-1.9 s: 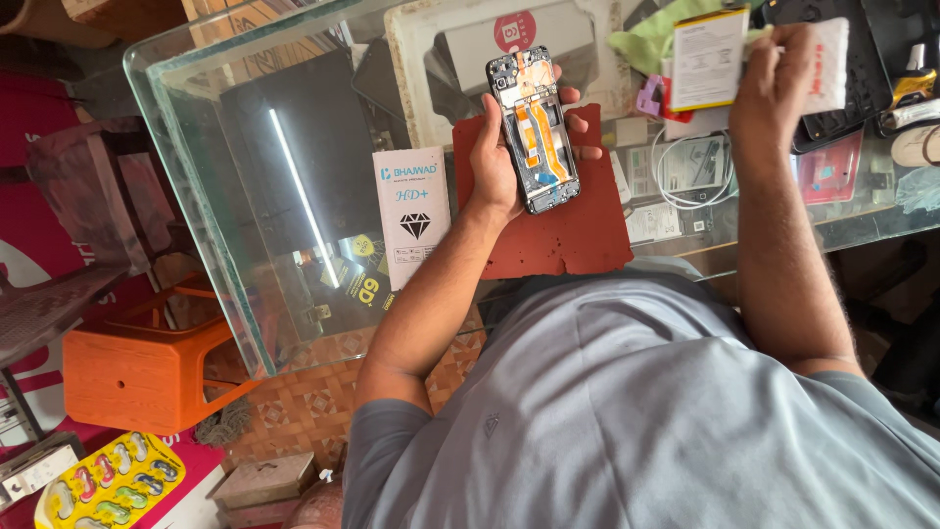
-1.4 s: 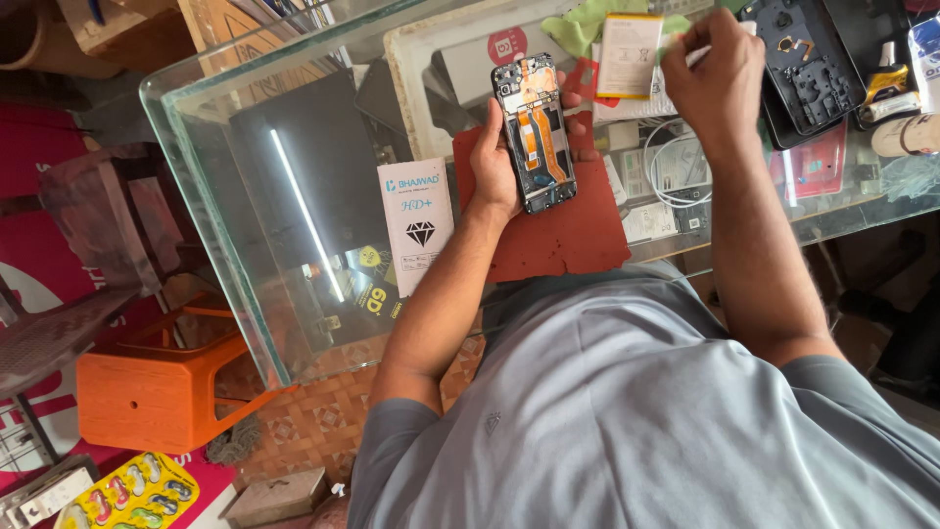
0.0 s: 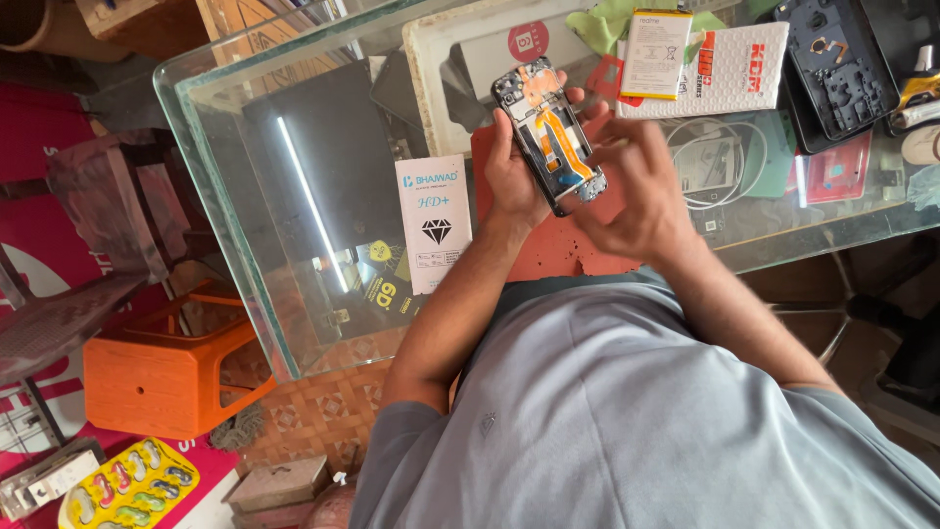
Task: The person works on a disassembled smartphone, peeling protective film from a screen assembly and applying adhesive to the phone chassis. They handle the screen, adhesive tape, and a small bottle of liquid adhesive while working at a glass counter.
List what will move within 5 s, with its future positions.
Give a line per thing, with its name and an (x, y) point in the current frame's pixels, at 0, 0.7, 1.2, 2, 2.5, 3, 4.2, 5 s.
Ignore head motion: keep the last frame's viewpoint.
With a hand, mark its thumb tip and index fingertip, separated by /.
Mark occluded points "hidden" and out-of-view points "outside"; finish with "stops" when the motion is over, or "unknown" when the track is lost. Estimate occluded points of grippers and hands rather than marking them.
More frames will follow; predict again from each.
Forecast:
phone chassis with orange flex cable: (549, 137) (603, 82) (636, 54) (686, 76) stops
phone screen assembly: hidden (525, 141) (518, 156) (534, 160) (496, 157) (461, 150) (509, 142) (523, 133)
red work mat: (555, 235) (555, 235) (555, 235) (555, 235) (622, 176) (575, 176) (602, 174) (602, 174)
white screen protector pack with diamond logo: (435, 222) (435, 222) (435, 222) (435, 222) (435, 222) (427, 236) stops
left hand: (491, 108)/(557, 75) (515, 113)/(533, 90) (520, 142)/(494, 111) (550, 167)/(500, 114) (516, 161)/(468, 141) (480, 152)/(443, 133) (527, 143)/(486, 119) (536, 125)/(505, 100)
right hand: (576, 204)/(591, 158) (621, 155)/(647, 106) (628, 115)/(659, 63) (794, 294)/(796, 292) (731, 241)/(742, 232) (761, 218)/(775, 202) outside outside

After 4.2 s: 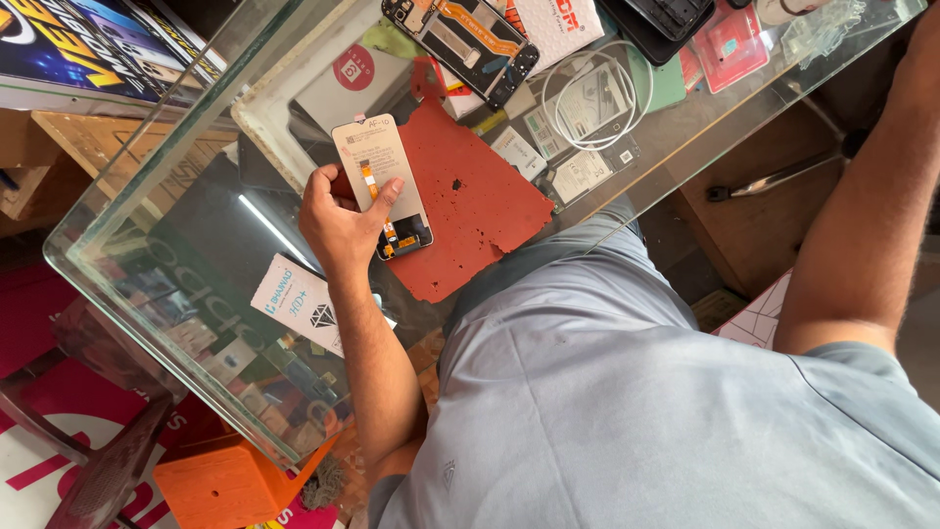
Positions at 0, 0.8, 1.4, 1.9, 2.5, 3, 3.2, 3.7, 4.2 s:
phone chassis with orange flex cable: (463, 37) (463, 37) (463, 37) (463, 37) (463, 37) (453, 92) (450, 106) (425, 112) (442, 121)
phone screen assembly: (383, 187) (390, 174) (393, 177) (381, 189) (353, 206) (294, 230) (293, 229) (295, 223) (308, 222)
white KDM bubble pouch: (546, 29) (546, 29) hidden hidden hidden hidden (498, 152) (460, 170) (496, 146)
black phone back cover: (664, 22) (664, 22) (664, 22) (664, 22) (664, 22) (664, 22) (621, 78) (579, 116) (601, 98)
blue and white plastic packet: hidden (846, 114) (743, 76) (748, 66) stops
left hand: (399, 180)/(351, 176) (397, 162)/(356, 152) (399, 166)/(361, 155) (385, 177)/(350, 162) (356, 195)/(335, 195) (294, 223)/(273, 226) (295, 220)/(274, 226) (295, 214)/(274, 218) (309, 210)/(284, 208)
right hand: (896, 3)/(898, 3) (913, 109)/(882, 106) (788, 64)/(776, 63) (583, 98)/(597, 48) (602, 112)/(613, 57) unknown

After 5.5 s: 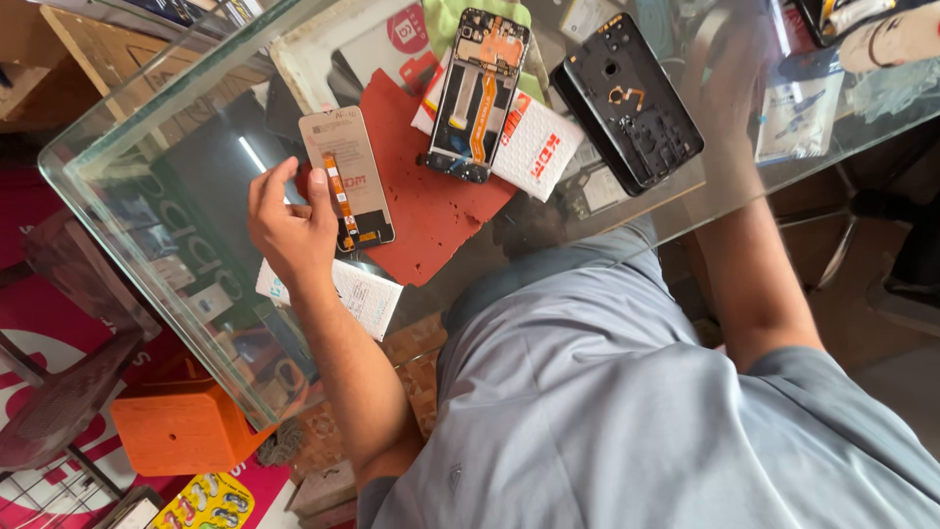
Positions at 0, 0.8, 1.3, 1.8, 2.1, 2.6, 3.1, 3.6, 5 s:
white tape roll: hidden (747, 316) (621, 296) (455, 290) (483, 284) (555, 298) (568, 315) (585, 327) (595, 284)
left hand: (316, 169)/(293, 160) (653, 334)/(654, 240) (587, 306)/(591, 286) (437, 284)/(448, 265) (485, 291)/(481, 259) (564, 321)/(562, 266) (595, 345)/(573, 281) (610, 357)/(591, 299) (588, 293)/(608, 267)
right hand: (694, 53)/(713, 40) (736, 305)/(763, 320) (609, 319)/(631, 294) (528, 326)/(520, 257) (647, 274)/(693, 212) (616, 314)/(618, 298) (596, 312)/(594, 302) (612, 307)/(612, 301) (661, 242)/(668, 234)

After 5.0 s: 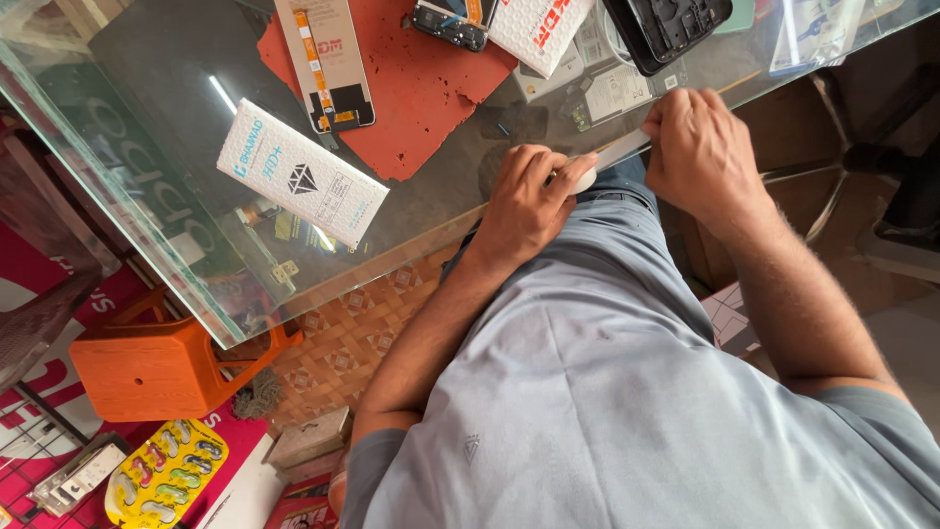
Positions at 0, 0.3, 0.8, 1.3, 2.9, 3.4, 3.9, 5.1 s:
white tape roll: (579, 178) (581, 164) (579, 162) (586, 157) (578, 160) stops
strip of white tape: (623, 147) (623, 137) (618, 135) (631, 128) (626, 122) stops
left hand: (571, 192)/(593, 155) (575, 176)/(601, 143) (586, 176)/(600, 138) (584, 176)/(593, 139) (568, 177)/(589, 140) stops
right hand: (654, 136)/(662, 123) (651, 119)/(671, 113) (651, 161)/(641, 111) (620, 174)/(622, 119) unknown

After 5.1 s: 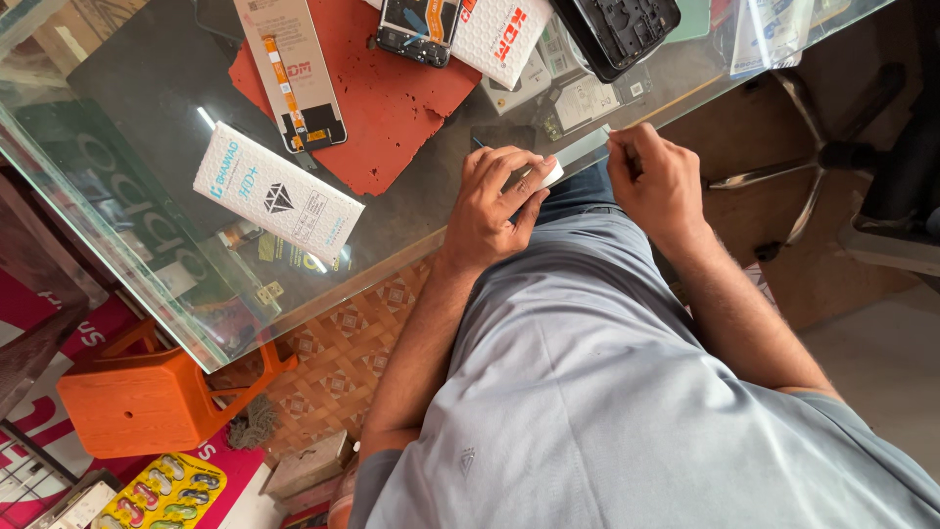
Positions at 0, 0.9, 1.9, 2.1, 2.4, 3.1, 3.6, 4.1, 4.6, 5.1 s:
white tape roll: (546, 173) (550, 170) (543, 171) (537, 181) (506, 195) (476, 173) (478, 173) (490, 179) (496, 270) (466, 207)
thin metal blade: (608, 135) (579, 151) (682, 85) (693, 47) (700, 32) hidden hidden hidden hidden hidden
left hand: (544, 191)/(554, 157) (545, 189)/(556, 156) (554, 183)/(548, 152) (554, 189)/(534, 175) (543, 188)/(497, 190) (513, 169)/(479, 153) (515, 161)/(492, 150) (533, 170)/(504, 173) (531, 275)/(503, 254) (484, 200)/(457, 180)
right hand: (613, 143)/(621, 141) (582, 170)/(588, 165) (696, 103)/(703, 101) (708, 67)/(713, 68) (713, 52)/(717, 57) (672, 103)/(662, 97) (641, 154)/(626, 134) (652, 170)/(665, 160) (653, 185)/(675, 180) (667, 155)/(675, 142)

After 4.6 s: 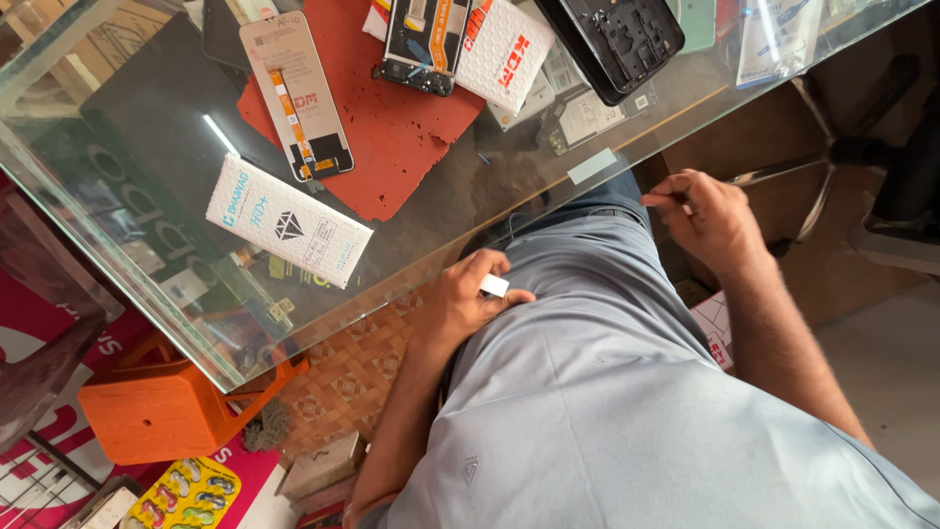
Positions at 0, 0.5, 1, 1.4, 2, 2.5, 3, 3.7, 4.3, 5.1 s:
phone screen assembly: (297, 97) (297, 97) (297, 97) (297, 97) (290, 99) (294, 99) (280, 101) (451, 232) (459, 233) (473, 237)
white tape roll: (493, 287) (465, 220) (460, 155) hidden hidden hidden hidden hidden hidden hidden
strip of white tape: (592, 166) (592, 166) (592, 166) (589, 166) (580, 164) (581, 158) (571, 155) (408, 136) (409, 170) (439, 140)
left hand: (528, 290)/(500, 270) (483, 213)/(456, 194) (470, 205)/(422, 179) (443, 321)/(433, 310) (370, 133)/(269, 135) (366, 141)/(277, 151) (305, 156)/(248, 144) (447, 154)/(477, 132) (469, 158)/(482, 156) (466, 183)/(460, 128)
right hand: (647, 200)/(669, 196) (659, 173)/(667, 161) (610, 181)/(613, 151) (617, 182)/(623, 161) (614, 183)/(621, 160) (618, 157)/(626, 153) (611, 183)/(619, 175) (505, 138)/(515, 129) (537, 178)/(537, 170) (546, 130)/(560, 120)

